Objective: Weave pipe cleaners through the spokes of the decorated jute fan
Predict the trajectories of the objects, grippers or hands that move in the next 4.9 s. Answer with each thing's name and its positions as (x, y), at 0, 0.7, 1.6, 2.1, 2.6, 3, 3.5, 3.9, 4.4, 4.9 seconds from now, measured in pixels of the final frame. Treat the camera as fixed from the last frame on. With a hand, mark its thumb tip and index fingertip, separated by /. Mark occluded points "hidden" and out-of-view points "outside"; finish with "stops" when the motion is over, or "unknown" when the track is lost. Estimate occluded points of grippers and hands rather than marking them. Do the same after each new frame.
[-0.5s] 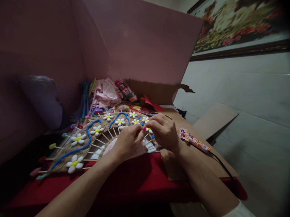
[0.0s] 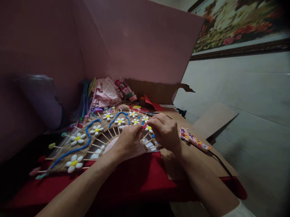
pink pipe cleaner coil: (145, 127) (142, 126) (146, 135) (146, 127) (144, 129) (145, 127) (138, 119) (140, 118) (142, 122) (142, 123)
left hand: (144, 130)/(144, 137) (142, 127)/(141, 138) (145, 135)/(142, 143) (145, 127)/(146, 135) (149, 130)/(145, 136) (146, 127)/(144, 137) (138, 118)/(137, 126) (140, 118)/(140, 126) (141, 123)/(142, 129) (143, 124)/(143, 132)
right hand: (149, 124)/(147, 125) (147, 128)/(145, 129) (146, 132)/(146, 134) (151, 131)/(146, 131) (150, 132)/(150, 135) (150, 129)/(148, 131) (144, 125)/(141, 128) (143, 124)/(143, 127) (146, 125)/(143, 130) (148, 126)/(146, 130)

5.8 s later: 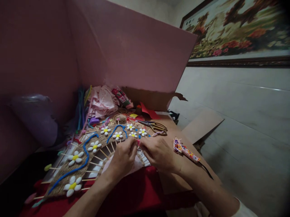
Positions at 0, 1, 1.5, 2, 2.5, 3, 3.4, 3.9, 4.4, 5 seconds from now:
left hand: (138, 143)/(138, 149) (137, 142)/(139, 143) (139, 143)/(141, 145) (140, 144)/(141, 146) (140, 143)/(142, 145) (142, 144)/(142, 148) (143, 146)/(140, 156) (141, 147)/(139, 158) (142, 143)/(143, 144) (143, 143)/(142, 145)
right hand: (142, 148)/(143, 150) (139, 143)/(137, 146) (141, 144)/(140, 147) (141, 145)/(142, 151) (141, 145)/(140, 149) (142, 146)/(143, 151) (144, 147)/(145, 152) (144, 149)/(148, 155) (144, 144)/(146, 150) (142, 146)/(141, 150)

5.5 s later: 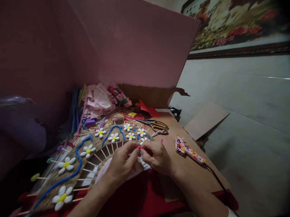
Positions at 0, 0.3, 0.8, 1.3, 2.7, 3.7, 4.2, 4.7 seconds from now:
pink pipe cleaner coil: (140, 147) (140, 148) (139, 146) (133, 142) (129, 140) (120, 136) (123, 136) (125, 139)
gold-handled scissors: (154, 124) (154, 124) (154, 124) (154, 124) (156, 121) (154, 163) (152, 164) (150, 164)
left hand: (140, 149)/(142, 152) (139, 152)/(140, 158) (140, 150)/(141, 153) (135, 141)/(134, 146) (131, 138)/(128, 142) (122, 136)/(118, 135) (124, 138)/(122, 138) (127, 140)/(125, 141)
right hand: (142, 150)/(143, 156) (142, 151)/(145, 156) (142, 148)/(144, 155) (163, 123)/(157, 124) (162, 127)/(160, 118) (141, 176)/(147, 165) unknown

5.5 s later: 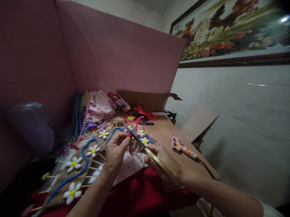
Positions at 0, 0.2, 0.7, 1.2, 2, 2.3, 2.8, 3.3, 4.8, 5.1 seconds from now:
pink pipe cleaner coil: (130, 136) (126, 134) (126, 135) (132, 136) (137, 141) (138, 139) (138, 140) (138, 143) (137, 139) (137, 140)
gold-handled scissors: (150, 154) (156, 135) (147, 124) (150, 126) stops
left hand: (131, 137)/(130, 137) (129, 135)/(126, 135) (129, 135)/(127, 136) (134, 136)/(133, 138) (138, 144)/(139, 144) (139, 141)/(140, 141) (139, 143)/(140, 143) (138, 147)/(140, 148) (139, 139)/(136, 138) (139, 140)/(136, 138)
right hand: (140, 158)/(144, 158) (147, 137)/(150, 138) (150, 127)/(147, 123) (138, 134)/(134, 133) (139, 144)/(140, 148) (139, 141)/(140, 147) (139, 142)/(139, 147) (139, 146)/(140, 151) (185, 152)/(177, 141) (184, 151)/(179, 142)

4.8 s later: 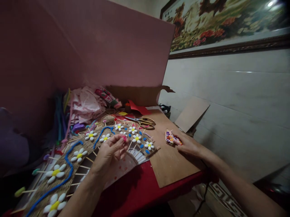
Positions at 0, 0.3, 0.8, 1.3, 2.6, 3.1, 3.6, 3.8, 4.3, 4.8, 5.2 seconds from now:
pink pipe cleaner coil: (125, 139) (125, 139) (129, 142) (134, 147) stops
floral hot glue gun: (174, 139) (174, 139) (186, 131) (158, 150) (154, 153) (156, 151) (155, 151) (156, 151) (154, 151) stops
left hand: (127, 139)/(124, 138) (127, 140)/(124, 138) (131, 143)/(129, 141) (135, 147)/(136, 148) stops
right hand: (179, 145)/(171, 134) (178, 144)/(173, 136) (180, 138)/(178, 142) (157, 158)/(162, 169) (151, 164)/(160, 176) (152, 159)/(158, 169) (153, 160)/(154, 165) (152, 160)/(157, 168) (151, 161)/(155, 168) (149, 162)/(158, 174) (149, 161)/(153, 170)

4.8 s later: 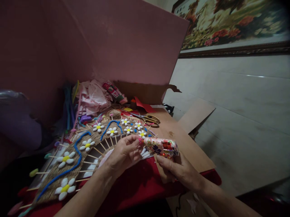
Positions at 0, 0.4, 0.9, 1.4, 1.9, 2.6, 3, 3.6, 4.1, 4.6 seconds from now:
floral hot glue gun: (161, 147) (161, 147) (162, 148) (163, 148) (162, 148) (191, 132) (186, 133) (188, 134) (186, 133) (185, 132)
right hand: (156, 156)/(164, 168) (157, 155)/(159, 164) (157, 156)/(156, 161) (157, 157)/(153, 155) (158, 156)/(159, 162) (185, 136)/(188, 142) (182, 136)/(186, 141) (184, 133)/(183, 136) stops

